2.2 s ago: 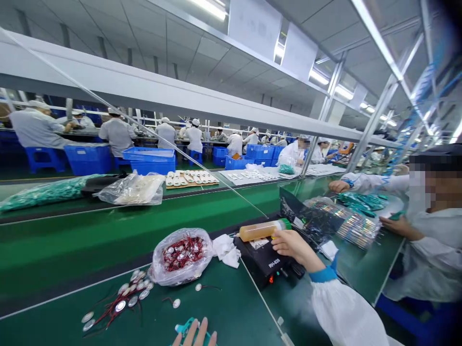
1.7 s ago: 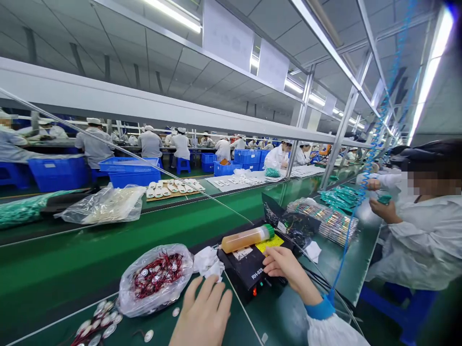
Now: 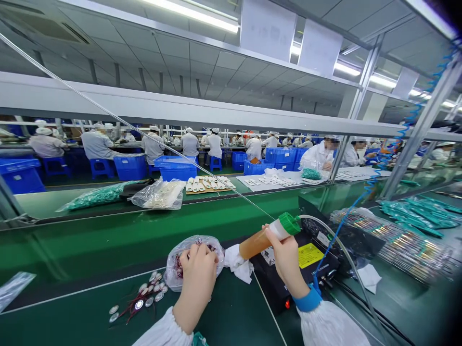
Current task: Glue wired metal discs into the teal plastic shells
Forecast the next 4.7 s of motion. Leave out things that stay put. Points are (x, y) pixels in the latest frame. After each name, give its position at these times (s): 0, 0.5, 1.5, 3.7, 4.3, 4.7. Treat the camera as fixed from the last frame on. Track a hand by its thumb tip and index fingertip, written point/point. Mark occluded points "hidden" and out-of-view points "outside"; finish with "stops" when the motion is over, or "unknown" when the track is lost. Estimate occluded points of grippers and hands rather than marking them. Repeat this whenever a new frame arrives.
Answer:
amber glue syringe with green cap: (269, 235) (280, 232) (271, 231) (268, 278) (240, 308) (239, 309)
right hand: (265, 229)/(268, 223) (275, 225)/(278, 220) (264, 230)/(269, 220) (283, 257)/(278, 248) (253, 286)/(250, 271) (252, 288)/(250, 273)

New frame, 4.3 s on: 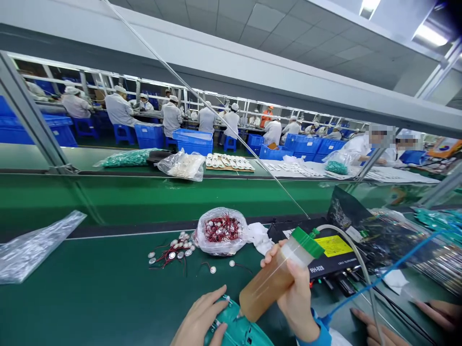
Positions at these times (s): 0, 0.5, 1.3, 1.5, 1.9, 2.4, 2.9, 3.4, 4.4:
left hand: (222, 319)/(232, 302) (222, 319)/(231, 294) stops

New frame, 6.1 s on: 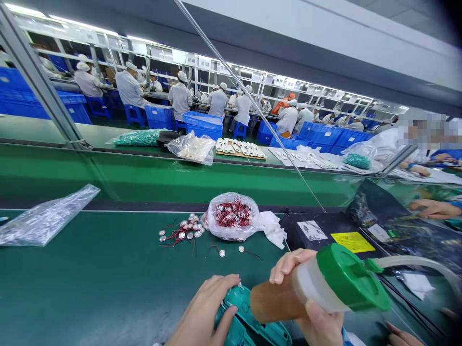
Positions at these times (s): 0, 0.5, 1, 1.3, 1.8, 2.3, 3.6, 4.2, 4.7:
amber glue syringe with green cap: (312, 287) (312, 288) (313, 288) (314, 289) (309, 284) (308, 282) (310, 276) (314, 274) (334, 271)
left hand: (231, 307)/(241, 283) (232, 309)/(242, 285) (232, 307)/(242, 283) (231, 307)/(242, 283) (232, 308)/(243, 285) (232, 308)/(242, 284) (233, 308)/(244, 285) (225, 311)/(235, 281) outside/(223, 301)

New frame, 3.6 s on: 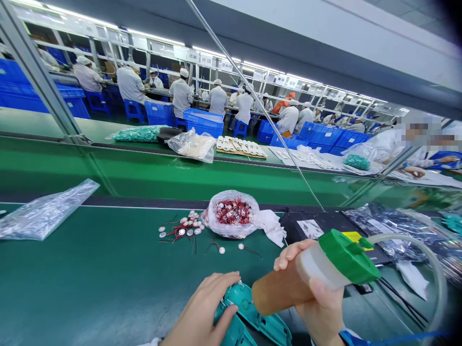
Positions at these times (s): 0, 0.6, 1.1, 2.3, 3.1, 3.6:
amber glue syringe with green cap: (310, 273) (314, 271) (334, 269) (298, 286) stops
left hand: (232, 305)/(243, 282) (224, 308)/(235, 278) (206, 343)/(222, 297) outside/(227, 305) stops
right hand: (316, 279)/(305, 248) (322, 266)/(309, 244) (358, 260)/(336, 242) (314, 283)/(296, 255) stops

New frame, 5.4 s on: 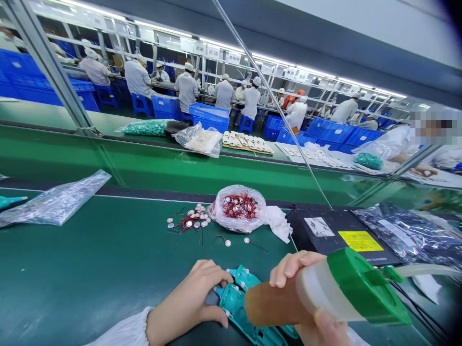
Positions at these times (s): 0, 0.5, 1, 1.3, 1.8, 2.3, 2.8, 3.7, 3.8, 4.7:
amber glue syringe with green cap: hidden (318, 293) (318, 292) (318, 292) (320, 291) (321, 293) (315, 287) (301, 277) (300, 275) (294, 272)

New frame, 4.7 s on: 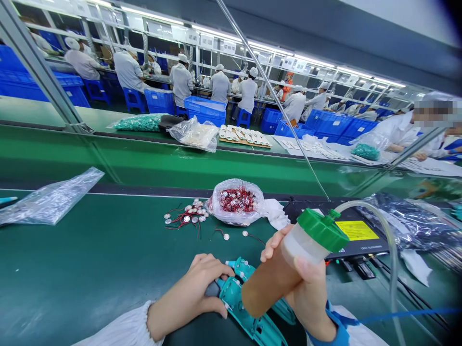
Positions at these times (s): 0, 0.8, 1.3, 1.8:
right hand: (297, 256)/(286, 236) (305, 260)/(292, 238) stops

